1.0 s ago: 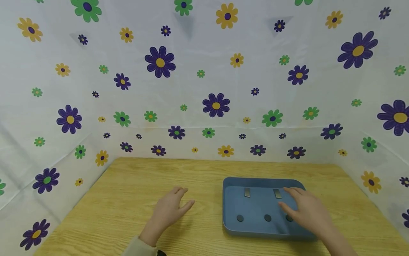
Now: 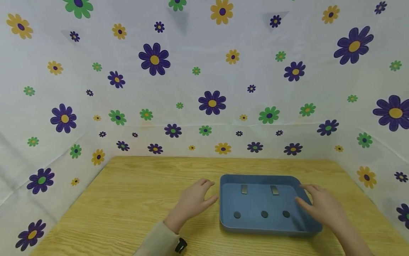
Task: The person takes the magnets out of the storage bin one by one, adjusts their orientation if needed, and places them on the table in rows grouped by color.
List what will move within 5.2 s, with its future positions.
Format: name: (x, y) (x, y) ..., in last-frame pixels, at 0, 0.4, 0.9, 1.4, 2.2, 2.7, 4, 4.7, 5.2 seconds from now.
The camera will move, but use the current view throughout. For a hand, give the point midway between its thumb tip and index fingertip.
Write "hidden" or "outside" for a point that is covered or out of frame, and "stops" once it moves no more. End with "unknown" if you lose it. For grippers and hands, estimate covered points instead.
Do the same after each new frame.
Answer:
left hand: (217, 188) (232, 182) (243, 183) (246, 183) (248, 187) stops
right hand: (295, 192) (296, 191) (297, 194) (298, 201) (302, 206) (304, 205) stops

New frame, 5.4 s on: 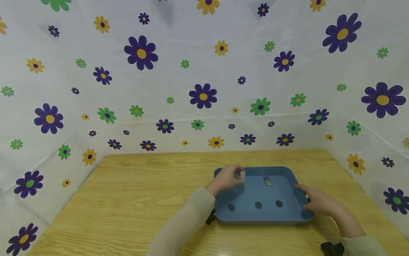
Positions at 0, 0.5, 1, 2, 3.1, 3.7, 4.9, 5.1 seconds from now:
silver rectangular magnet: (242, 176) (237, 170) (211, 174) (199, 179) (199, 182) stops
left hand: (244, 175) (238, 169) (213, 173) (202, 179) (201, 181) stops

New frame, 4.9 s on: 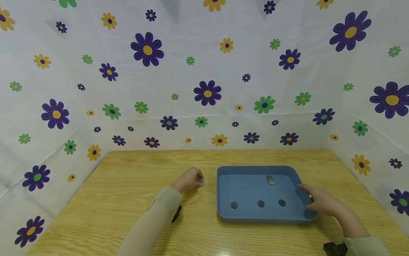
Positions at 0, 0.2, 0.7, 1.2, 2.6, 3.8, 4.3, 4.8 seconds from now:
left hand: (204, 179) (204, 179) (203, 169) (208, 164) (246, 154) (264, 160) (265, 162) (269, 167)

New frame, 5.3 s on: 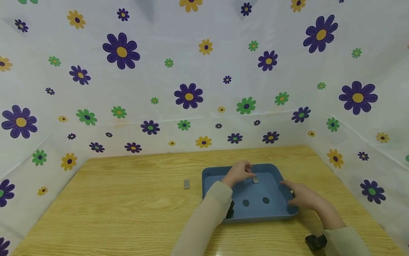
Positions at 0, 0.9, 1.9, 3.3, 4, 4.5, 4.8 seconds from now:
silver rectangular magnet: (255, 179) (254, 178) (254, 181) (253, 182) (250, 180) (250, 168) (247, 165)
left hand: (253, 170) (254, 180) (255, 182) (254, 180) (251, 179) (250, 167) (248, 163)

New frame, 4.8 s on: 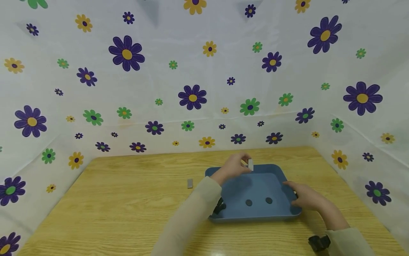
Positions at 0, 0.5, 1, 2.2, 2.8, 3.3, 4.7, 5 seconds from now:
silver rectangular magnet: (251, 165) (239, 163) (216, 167) (182, 173) (168, 176) (167, 179) (168, 183) (167, 183)
left hand: (251, 164) (240, 162) (218, 165) (184, 172) (171, 175) (169, 178) (170, 183) (170, 182)

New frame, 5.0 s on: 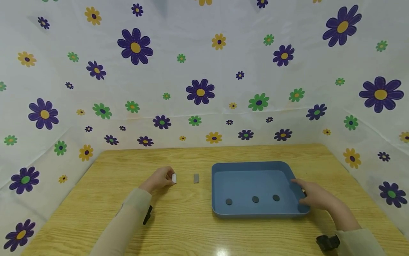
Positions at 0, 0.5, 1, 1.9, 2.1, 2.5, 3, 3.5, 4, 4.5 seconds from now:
left hand: (176, 177) (177, 178) (176, 177) (176, 175) (180, 174) (194, 173) (211, 174) (223, 183) (230, 190) (230, 198)

